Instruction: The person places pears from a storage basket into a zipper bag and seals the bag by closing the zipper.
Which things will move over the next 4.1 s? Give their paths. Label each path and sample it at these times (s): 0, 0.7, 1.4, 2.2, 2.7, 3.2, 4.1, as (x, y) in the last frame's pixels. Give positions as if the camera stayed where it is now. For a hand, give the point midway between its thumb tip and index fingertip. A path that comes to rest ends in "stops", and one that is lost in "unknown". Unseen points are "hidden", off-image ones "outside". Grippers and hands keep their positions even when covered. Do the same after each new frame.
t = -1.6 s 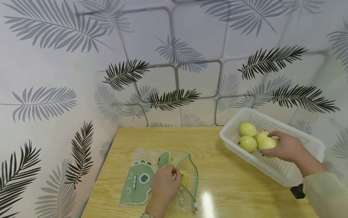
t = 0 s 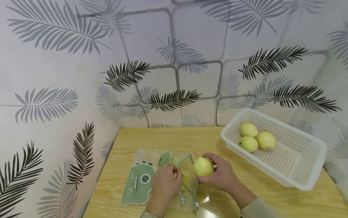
clear zipper bag with green dinosaur print: (159, 179) (158, 178) (156, 176) (156, 175) (156, 175) (156, 173) (155, 171)
yellow pear: (203, 168) (190, 177) (184, 182) (177, 179) stops
left hand: (179, 168) (178, 167) (178, 164) (174, 160) (173, 159) (172, 158) (170, 155)
right hand: (198, 163) (187, 172) (187, 170) (222, 148) (254, 137) (257, 139) (257, 137)

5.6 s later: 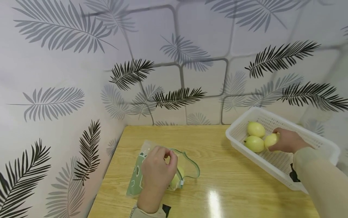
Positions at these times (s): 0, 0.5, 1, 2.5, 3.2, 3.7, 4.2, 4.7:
clear zipper bag with green dinosaur print: (160, 170) (160, 171) (159, 172) (154, 172) (153, 172) (153, 172) (156, 171) (162, 171)
yellow pear: (272, 142) (265, 133) (244, 134) (187, 168) (181, 168) (180, 170) (181, 174) (175, 178)
right hand: (265, 138) (257, 130) (237, 131) (186, 161) (180, 162) (178, 162) (180, 157) (187, 157)

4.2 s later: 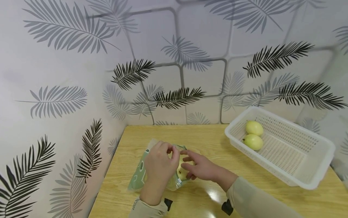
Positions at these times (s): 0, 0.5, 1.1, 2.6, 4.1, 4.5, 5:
clear zipper bag with green dinosaur print: (157, 167) (164, 167) (168, 165) (171, 162) (172, 165) (173, 166) (170, 168)
yellow pear: (182, 169) (174, 175) stops
yellow pear: (253, 142) (253, 142) (253, 142) (251, 142) (232, 133) (216, 141) (192, 160)
left hand: (174, 147) (169, 144) (164, 142) (162, 140) (165, 141) stops
right hand: (180, 155) (187, 155) (233, 129) (243, 141) (225, 130) (210, 138) (187, 156)

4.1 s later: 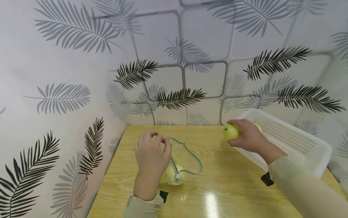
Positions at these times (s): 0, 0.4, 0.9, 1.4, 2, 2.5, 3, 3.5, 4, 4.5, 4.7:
clear zipper bag with green dinosaur print: (173, 163) (174, 164) (171, 166) (168, 167) (166, 167) (168, 166) (172, 163) (174, 162) stops
yellow pear: (232, 133) (217, 139) (193, 158) (185, 161) (182, 159) (183, 163) stops
yellow pear: (257, 128) (257, 128) (257, 128) (257, 128) (257, 128) (257, 128) (257, 128) (254, 128) (251, 128) stops
right hand: (225, 131) (210, 137) (188, 154) (181, 158) (178, 154) (182, 156) (190, 153) (230, 127) (245, 127) stops

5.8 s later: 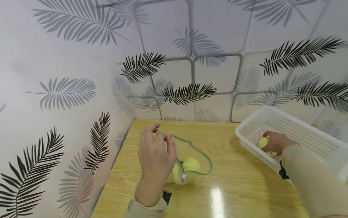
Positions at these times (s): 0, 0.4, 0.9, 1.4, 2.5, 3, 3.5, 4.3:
clear zipper bag with green dinosaur print: (178, 162) (179, 164) (182, 165) (186, 165) (178, 167) (177, 167) (177, 169) (178, 170)
yellow pear: (265, 144) (269, 141) (249, 126) (226, 148) (202, 156) (199, 160) hidden hidden
left hand: (167, 137) (166, 135) (172, 136) (178, 136) (184, 136) (186, 138) (190, 142) (196, 146)
right hand: (256, 142) (258, 136) (238, 125) (217, 144) (199, 150) (194, 153) (195, 167) (197, 172)

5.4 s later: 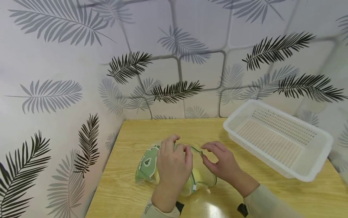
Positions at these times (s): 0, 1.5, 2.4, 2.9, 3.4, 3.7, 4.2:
left hand: (186, 146) (189, 172) (191, 187) (196, 189) (197, 194) (199, 196) (201, 196)
right hand: (200, 148) (203, 143) (206, 135) (206, 135) (207, 135) (208, 135) (211, 146)

